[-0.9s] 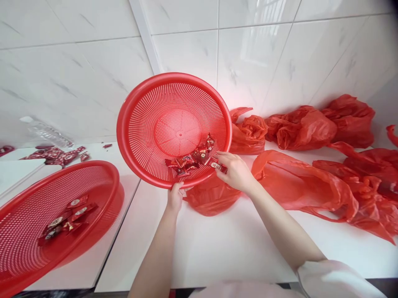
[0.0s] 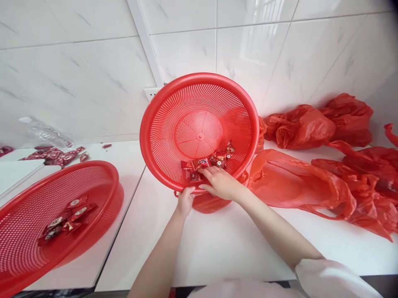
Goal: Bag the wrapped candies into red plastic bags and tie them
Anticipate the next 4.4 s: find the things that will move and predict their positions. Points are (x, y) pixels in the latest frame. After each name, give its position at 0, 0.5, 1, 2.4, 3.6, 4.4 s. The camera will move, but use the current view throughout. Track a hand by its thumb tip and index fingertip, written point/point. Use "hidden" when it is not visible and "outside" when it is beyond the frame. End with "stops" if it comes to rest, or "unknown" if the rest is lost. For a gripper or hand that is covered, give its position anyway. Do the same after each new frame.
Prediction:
red plastic colander basket: (199, 134) (185, 132) (176, 133) (177, 134) (202, 133) (172, 130)
dark red wrapped candies: hidden (213, 157) (218, 168) (219, 177) hidden hidden
left hand: (195, 186)/(195, 176) (189, 183)/(190, 177) (187, 181)/(187, 174) (186, 181)/(187, 176) (199, 188)/(197, 178) (183, 181)/(182, 172)
right hand: (200, 186)/(199, 172) (216, 164)/(212, 157) (216, 169)/(213, 170) (225, 166)/(220, 161) (214, 172)/(216, 155) (219, 161)/(218, 162)

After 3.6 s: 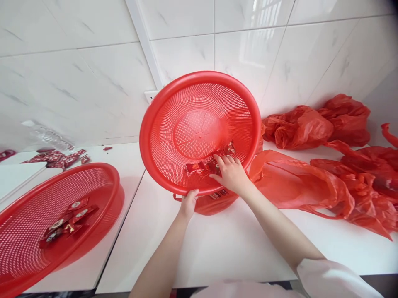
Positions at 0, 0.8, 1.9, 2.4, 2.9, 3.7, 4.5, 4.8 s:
red plastic colander basket: (200, 134) (170, 132) (166, 132) (207, 136) (196, 138) (190, 137) (184, 136) (173, 135)
red and gold wrapped candies: (221, 155) (218, 160) (220, 176) hidden hidden hidden hidden hidden
red candy with round emblem: hidden hidden hidden (225, 160) (237, 147) (239, 158) (238, 165) (226, 172)
left hand: (198, 188)/(196, 178) (182, 182)/(181, 173) (180, 181)/(178, 171) (196, 188)/(196, 183) (193, 186)/(193, 179) (190, 185)/(189, 177) (187, 184)/(186, 176) (182, 182)/(180, 173)
right hand: (213, 172)/(215, 156) (216, 162)/(216, 163) (221, 157)/(216, 156) (230, 163)/(220, 157) (231, 151)/(235, 141) (246, 137)/(236, 160) (240, 143)/(240, 171) (225, 153)/(230, 174)

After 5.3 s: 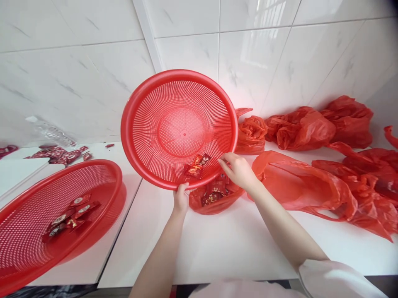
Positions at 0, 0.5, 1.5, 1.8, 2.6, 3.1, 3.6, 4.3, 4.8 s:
red plastic colander basket: (180, 131) (210, 134) (189, 130) (180, 129) (180, 130) (176, 131) (197, 133) (175, 132) (212, 130)
dark red and silver candy: hidden hidden (222, 163) (222, 167) (231, 191) (231, 191) (231, 191) (231, 191) hidden
small orange wrapped candy: hidden hidden (229, 150) (226, 152) (220, 159) (222, 170) hidden hidden hidden
dark red wrapped candy: hidden hidden (204, 172) (199, 169) (199, 169) (198, 169) (208, 177) (218, 176) hidden
small orange wrapped candy: hidden hidden (196, 165) (190, 164) (189, 165) (188, 166) (202, 167) (193, 165) (209, 165)
left hand: (188, 182)/(187, 172) (200, 186)/(200, 177) (188, 182)/(188, 172) (184, 180)/(183, 170) (184, 180)/(183, 171) (183, 180)/(182, 171) (195, 184)/(195, 174) (185, 180)/(188, 174) (202, 187)/(202, 177)
right hand: (220, 161)/(220, 164) (216, 175)/(210, 164) (222, 155)/(220, 155) (220, 154)/(219, 159) (218, 161)/(218, 168) (230, 167)/(211, 159) (211, 192)/(202, 178) (216, 167)/(211, 166) (206, 182)/(202, 165)

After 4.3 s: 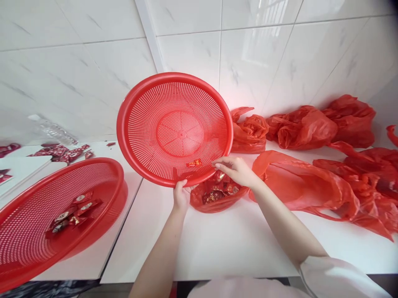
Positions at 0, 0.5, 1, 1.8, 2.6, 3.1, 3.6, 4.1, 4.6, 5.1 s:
red plastic colander basket: (176, 131) (213, 129) (178, 131) (176, 127) (207, 119) (175, 132) (49, 253) (41, 244) (49, 214) (49, 214)
red plastic colander basket: (60, 219) (60, 219) (60, 219) (60, 219) (62, 215) (155, 153) (157, 150) (160, 149) stops
small orange wrapped candy: (194, 163) (209, 164) (207, 170) hidden hidden hidden hidden hidden hidden hidden
left hand: (186, 179)/(189, 172) (203, 185)/(203, 175) (186, 178)/(190, 173) (182, 177)/(183, 172) (139, 180)/(136, 177) (164, 178)/(165, 171) unknown
right hand: (217, 165)/(212, 165) (207, 181)/(203, 163) (210, 172)/(205, 166) (224, 153)/(227, 148) (231, 149)/(228, 151) (223, 163)/(218, 162) (152, 234)/(146, 244) (103, 244)/(91, 253) (119, 242)/(114, 249) (239, 179)/(241, 174)

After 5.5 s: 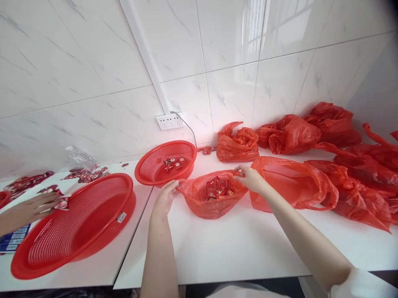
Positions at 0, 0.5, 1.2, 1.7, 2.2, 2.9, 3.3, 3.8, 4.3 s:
red plastic bag: (213, 195) (204, 177) (200, 173) (197, 177) (201, 174) (200, 176) (205, 168) (213, 178) (219, 180)
left hand: (179, 180)/(181, 182) (198, 171)/(190, 149) (199, 161)/(209, 163) (203, 177)/(208, 174) (205, 174)/(208, 177) (196, 164)/(208, 172) (174, 157)/(173, 173) (194, 165)/(198, 176) (189, 158)/(191, 160)
right hand: (237, 176)/(236, 173) (227, 155)/(223, 148) (219, 161)/(213, 156) (214, 177)/(212, 180) (211, 162)/(207, 156) (220, 155)/(218, 154) (252, 135)/(244, 143) (234, 152)/(237, 155) (213, 178)/(220, 181)

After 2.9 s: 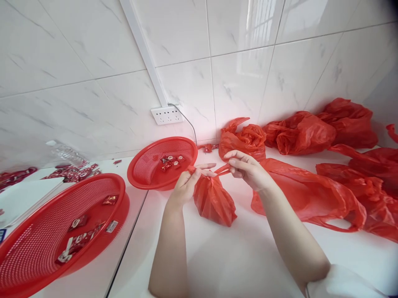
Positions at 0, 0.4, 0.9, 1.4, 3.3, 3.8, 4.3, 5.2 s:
red plastic bag: (215, 199) (220, 185) (224, 194) (224, 193) hidden hidden hidden hidden
red plastic bag: (307, 193) (307, 193) (307, 193) (307, 193) hidden (225, 201) (224, 196) (221, 212)
left hand: (201, 170)/(215, 179) (173, 160)/(172, 179) (197, 169)/(201, 181) (192, 163)/(195, 165) (278, 246)/(278, 258) (220, 196)/(220, 197) (204, 195)/(207, 192) (205, 224)/(209, 197)
right hand: (230, 159)/(227, 158) (271, 136)/(258, 144) (245, 155)/(246, 158) (218, 183)/(227, 189) unknown

